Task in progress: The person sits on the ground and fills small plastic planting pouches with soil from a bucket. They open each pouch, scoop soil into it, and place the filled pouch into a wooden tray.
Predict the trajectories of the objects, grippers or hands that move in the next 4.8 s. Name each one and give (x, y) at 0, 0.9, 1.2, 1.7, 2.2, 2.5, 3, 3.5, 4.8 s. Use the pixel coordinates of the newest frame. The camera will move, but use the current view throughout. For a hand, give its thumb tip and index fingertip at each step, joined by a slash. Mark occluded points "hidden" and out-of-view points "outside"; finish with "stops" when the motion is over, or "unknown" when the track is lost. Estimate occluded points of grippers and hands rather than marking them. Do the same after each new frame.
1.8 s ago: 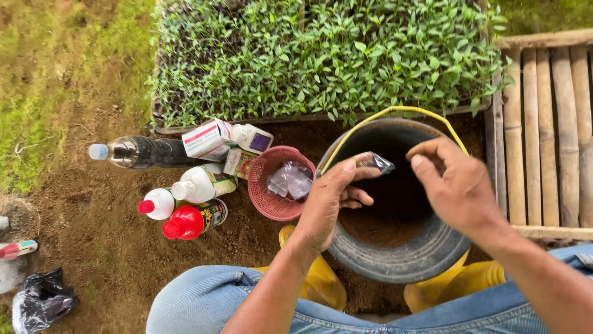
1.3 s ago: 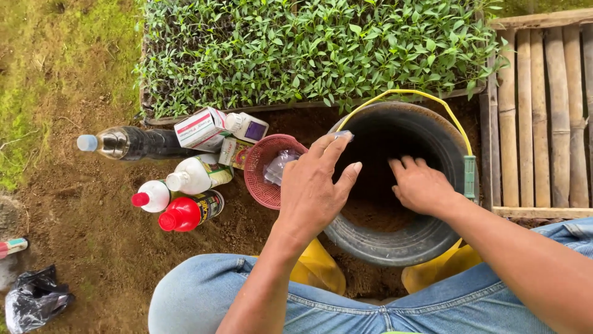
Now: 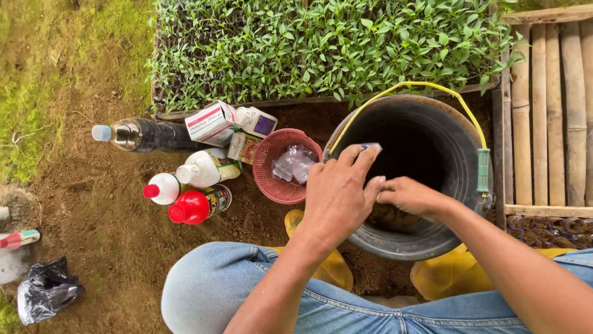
small clear plastic planting pouch: (370, 148) (391, 178) (390, 178) (389, 176) (389, 174) (388, 173) (390, 173) (389, 174) (400, 160)
left hand: (381, 179)/(376, 147) (393, 199)/(398, 183) (393, 201)/(397, 195) (399, 195)/(401, 189) (397, 201)/(401, 188) (397, 195)/(398, 183) (399, 195)/(399, 180) (389, 199)/(395, 187) (406, 187)/(402, 154)
right hand: (373, 197)/(372, 200) (438, 126)/(426, 137) (425, 136)/(414, 155) (427, 145)/(414, 166) (430, 152)/(414, 172) (432, 172)/(400, 173) (405, 173)/(401, 162) (401, 178)/(401, 172) (418, 156)/(403, 149)

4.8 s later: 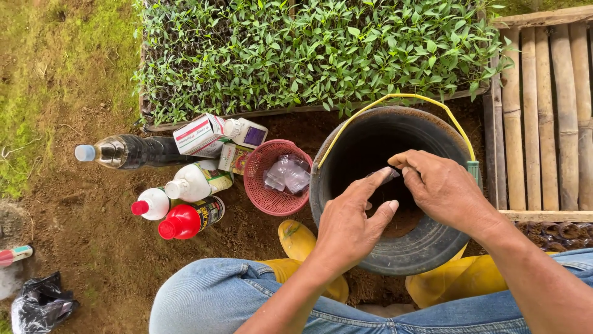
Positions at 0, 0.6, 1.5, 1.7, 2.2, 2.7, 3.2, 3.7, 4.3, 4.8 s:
small clear plastic planting pouch: (388, 174) (380, 175) (377, 174) (380, 178) (367, 171) (370, 180) (376, 186) (378, 187) (372, 178) (376, 177)
left hand: (393, 205)/(389, 170) (382, 194)/(381, 166) (364, 195)/(380, 166) (368, 196)/(383, 166) (366, 200)/(376, 175) (367, 210)/(379, 187) (370, 213)/(384, 194) (366, 213)/(389, 185) (365, 207)/(381, 183) (375, 203)/(386, 181)
right hand: (406, 170)/(392, 162) (394, 179)/(379, 162) (373, 226)/(375, 217) (364, 218)/(373, 214) (359, 223)/(365, 228) (415, 132)/(402, 141) (384, 168)/(375, 162) (410, 154)/(382, 172) (408, 178)/(373, 179) (398, 189)/(370, 152)

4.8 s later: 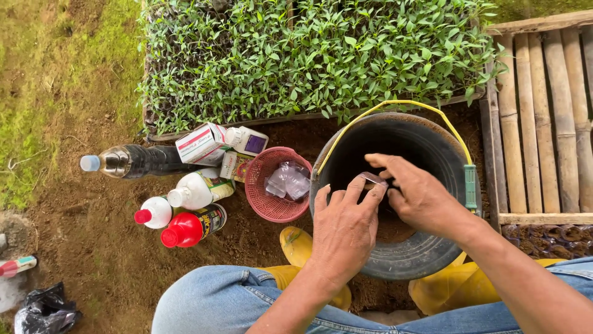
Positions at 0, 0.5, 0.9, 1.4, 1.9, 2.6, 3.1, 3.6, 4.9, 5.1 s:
small clear plastic planting pouch: (372, 181) (375, 184) (376, 188) (375, 185) (364, 180) (361, 182) (363, 173) (358, 181) (359, 195) (358, 190)
left hand: (372, 207)/(383, 185) (373, 209)/(384, 182) (377, 203)/(376, 190) (372, 203)/(383, 182) (360, 194)/(368, 169) (363, 191)/(371, 174) (339, 175)/(337, 169) (338, 163)/(372, 174) (333, 160)/(371, 185) (328, 163)/(372, 187)
right hand: (395, 193)/(366, 156) (374, 192)/(355, 175) (379, 199)/(352, 179) (378, 199)/(356, 166) (383, 185)/(360, 173) (370, 173)/(359, 164) (381, 170)/(367, 163) (379, 185)/(364, 171) (359, 214)/(341, 188) (367, 213)/(362, 199)

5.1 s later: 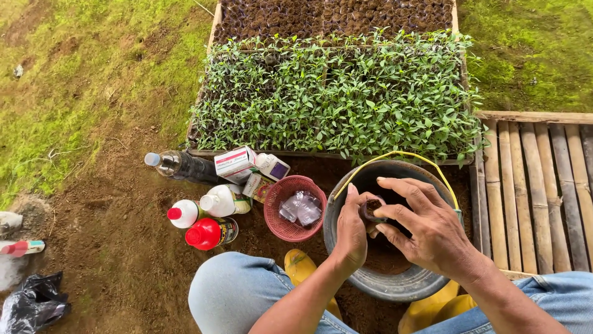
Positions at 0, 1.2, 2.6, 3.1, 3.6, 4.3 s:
small clear plastic planting pouch: (372, 210) (375, 217) (323, 196) (324, 197) (335, 196) (358, 203)
left hand: (351, 186)/(382, 209) (353, 186)/(385, 213) (297, 169)/(341, 182) (300, 170)/(342, 183) (314, 170)/(354, 184) (341, 172)/(374, 200)
right hand: (379, 223)/(377, 212) (375, 230)/(377, 220) (383, 205)/(395, 199) (370, 208)/(391, 193) (355, 215)/(366, 212) (389, 204)/(385, 219)

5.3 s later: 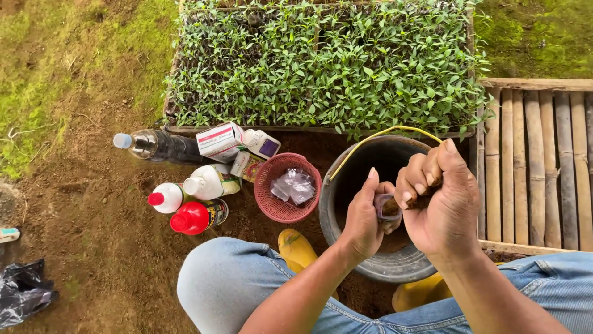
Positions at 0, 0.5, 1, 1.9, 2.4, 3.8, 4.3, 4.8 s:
small clear plastic planting pouch: (387, 207) (387, 208) (388, 209) (387, 209) (377, 198) (371, 196) stops
left hand: (373, 169)/(395, 199) (373, 170)/(394, 201) (374, 169)/(393, 205) (375, 170)/(394, 208) (361, 161)/(385, 198) (356, 162)/(380, 194) (357, 164)/(384, 198) (357, 161)/(385, 199)
right hand: (444, 143)/(434, 182) (441, 152)/(430, 191) (442, 152)/(428, 191) (438, 162)/(427, 200) (421, 205)/(415, 171) (402, 211)/(383, 186) (387, 220)/(373, 197) (398, 220)/(379, 198)

